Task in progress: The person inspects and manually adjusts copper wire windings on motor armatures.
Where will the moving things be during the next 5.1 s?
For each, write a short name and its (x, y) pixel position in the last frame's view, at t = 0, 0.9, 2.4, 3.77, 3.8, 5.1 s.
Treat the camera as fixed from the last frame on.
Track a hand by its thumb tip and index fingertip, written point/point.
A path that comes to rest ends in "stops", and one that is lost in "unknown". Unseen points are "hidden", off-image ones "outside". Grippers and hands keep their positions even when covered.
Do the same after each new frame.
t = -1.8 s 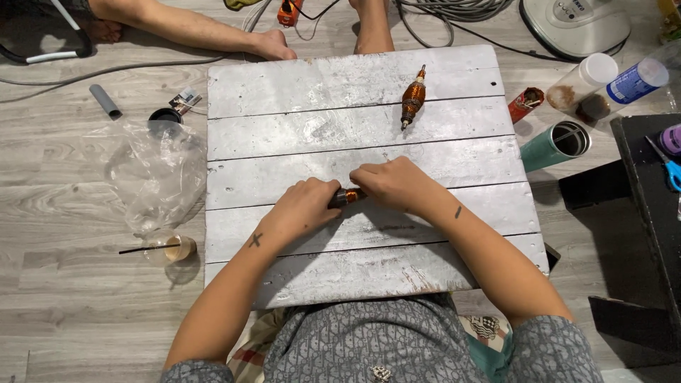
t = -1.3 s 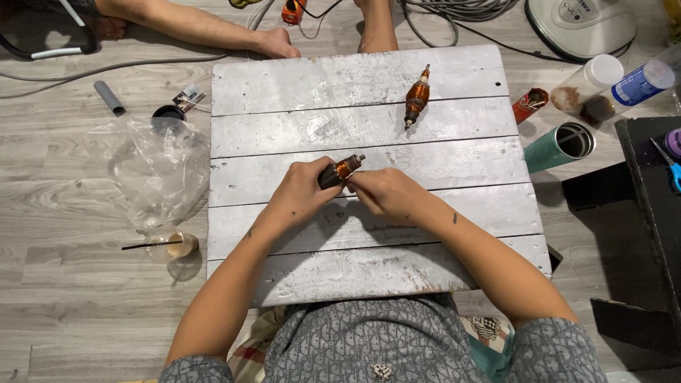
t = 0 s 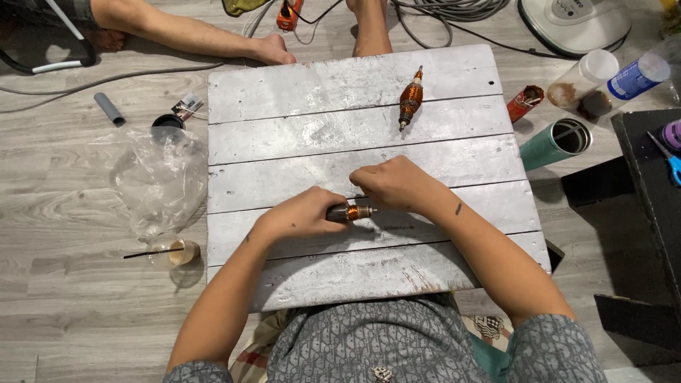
slim dark armature with copper windings: (345, 213) (348, 216) (327, 177) (341, 200) (342, 202) (346, 214)
left hand: (339, 227)/(342, 217) (346, 230)/(343, 223) (338, 196)/(334, 194) (351, 222)/(341, 218) (352, 223)/(341, 219) (353, 229)/(346, 227)
right hand: (364, 181)/(361, 182) (360, 181)/(358, 185) (353, 186)/(352, 192) (357, 180)/(358, 184) stops

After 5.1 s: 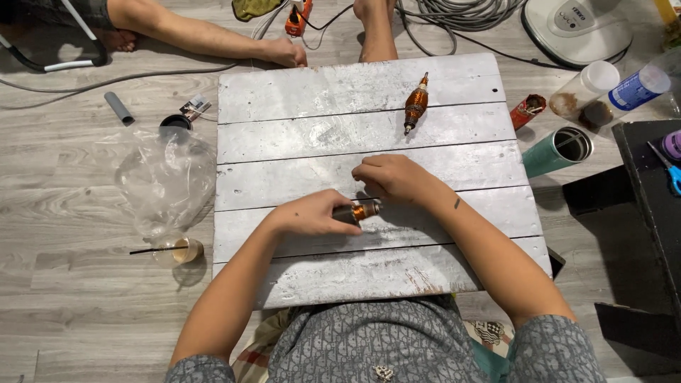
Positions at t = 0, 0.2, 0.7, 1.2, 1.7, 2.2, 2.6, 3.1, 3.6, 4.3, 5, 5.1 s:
slim dark armature with copper windings: (351, 213) (350, 199) (343, 198) (335, 171) (347, 193) (350, 203) (337, 172) (349, 206) (334, 171) (347, 191) (357, 211) (362, 214)
left hand: (357, 228)/(350, 227) (356, 216)/(345, 222) (355, 215)/(350, 214) (346, 187)/(340, 190) (353, 217)/(349, 213) (355, 217)/(354, 214) (346, 191)/(341, 188) (346, 223)/(341, 219) (341, 187)/(335, 190) (358, 212)/(346, 216) (368, 228)/(350, 229) (368, 233)/(350, 234)

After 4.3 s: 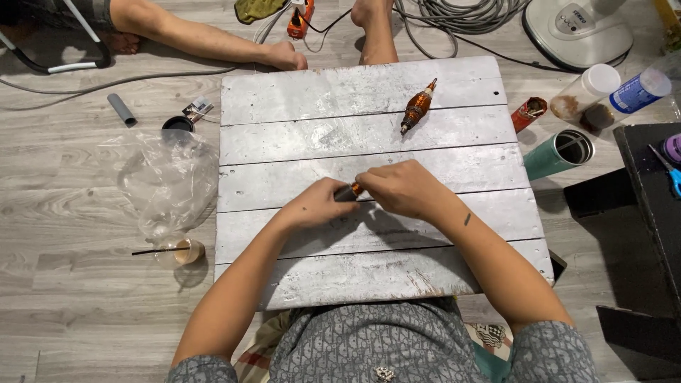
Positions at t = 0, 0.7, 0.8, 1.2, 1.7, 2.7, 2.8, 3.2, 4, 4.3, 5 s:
slim dark armature with copper windings: (348, 191) (358, 211) (363, 215) (344, 177) (357, 208) (356, 206) (356, 204) (343, 175) (356, 204) (343, 177) (354, 211)
left hand: (358, 213)/(347, 217) (369, 229)/(351, 230) (369, 233)/(351, 235) (360, 194)/(342, 202) (367, 228)/(348, 229) (364, 224)/(350, 226) (366, 223)/(348, 226) (355, 191)/(341, 199) (364, 223)/(346, 225) (353, 192)/(343, 200) (361, 228)/(344, 227)

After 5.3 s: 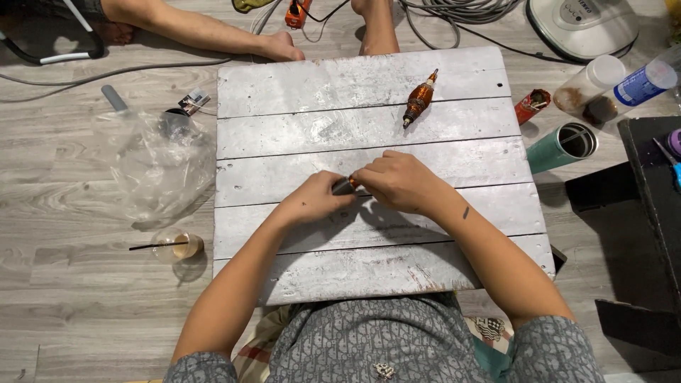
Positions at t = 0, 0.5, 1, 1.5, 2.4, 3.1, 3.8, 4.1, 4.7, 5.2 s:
slim dark armature with copper windings: (346, 185) (347, 186) (347, 188) (343, 170) (348, 172) (358, 207) (343, 175) (337, 180) (340, 172) (348, 203)
left hand: (354, 201)/(344, 207) (362, 203)/(346, 208) (360, 203)/(346, 209) (359, 185)/(346, 193) (350, 187)/(344, 186) (359, 224)/(353, 218) (346, 189)/(341, 192) (352, 196)/(350, 194) (347, 189)/(342, 189) (346, 219)/(340, 213)

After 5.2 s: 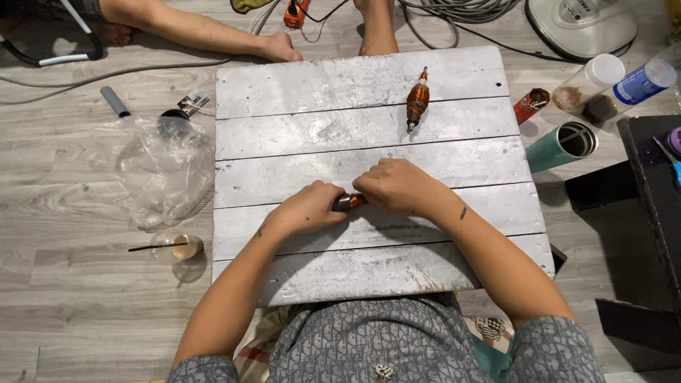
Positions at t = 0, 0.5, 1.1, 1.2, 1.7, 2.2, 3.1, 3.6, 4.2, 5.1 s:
slim dark armature with copper windings: (347, 202) (337, 171) (351, 197) (347, 189) (350, 197) (341, 171) (351, 189) (343, 173) (357, 199) (354, 157)
bulky armature with copper windings: (417, 101) (417, 101) (417, 101) (417, 101) (417, 101) (417, 101) (417, 101) (417, 101) (417, 101) (401, 132)
left hand: (344, 218)/(339, 212) (348, 186)/(343, 183) (351, 214)/(345, 206) (349, 204)/(343, 198) (353, 211)/(355, 203) (345, 189)/(339, 179) (354, 201)/(344, 196) (356, 184)/(349, 179) (354, 212)/(346, 199) (367, 167)/(352, 171)
right hand: (360, 183)/(364, 190) (364, 181)/(363, 185) (363, 181)/(369, 186) (363, 184)/(369, 188) (372, 177)/(371, 180) (363, 182)/(365, 187) (364, 176)/(375, 180) (371, 176)/(372, 177) (374, 172)/(369, 171) (375, 162)/(374, 159)

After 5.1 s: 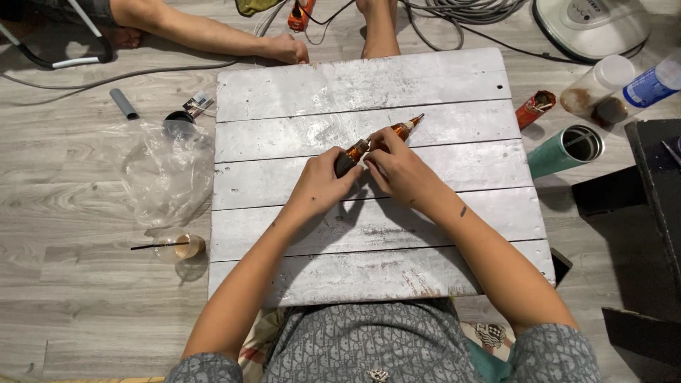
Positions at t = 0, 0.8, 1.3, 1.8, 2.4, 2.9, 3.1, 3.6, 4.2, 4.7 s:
slim dark armature with copper windings: (348, 159) (318, 126) (266, 110) (207, 111) (181, 119) (187, 112) (239, 106) (336, 147) (347, 170) (346, 179)
bulky armature with copper windings: (395, 134) (376, 112) (389, 121) (426, 109) (440, 105) (443, 103) (446, 102) (453, 98) stops
left hand: (361, 169)/(347, 173) (334, 122)/(328, 148) (266, 102)/(280, 122) (197, 100)/(221, 113) (160, 108)/(187, 118) (183, 99)/(205, 114) (249, 96)/(255, 116) (357, 148)/(343, 155) (346, 187)/(338, 169) (345, 192)/(351, 187)
right hand: (370, 164)/(369, 161) (374, 127)/(372, 98) (391, 133)/(386, 109) (421, 118)/(420, 98) (433, 110)/(447, 95) (436, 109)/(452, 96) (441, 106)/(458, 89) (352, 166)/(346, 158) (364, 170)/(371, 173) (369, 161)/(367, 168)

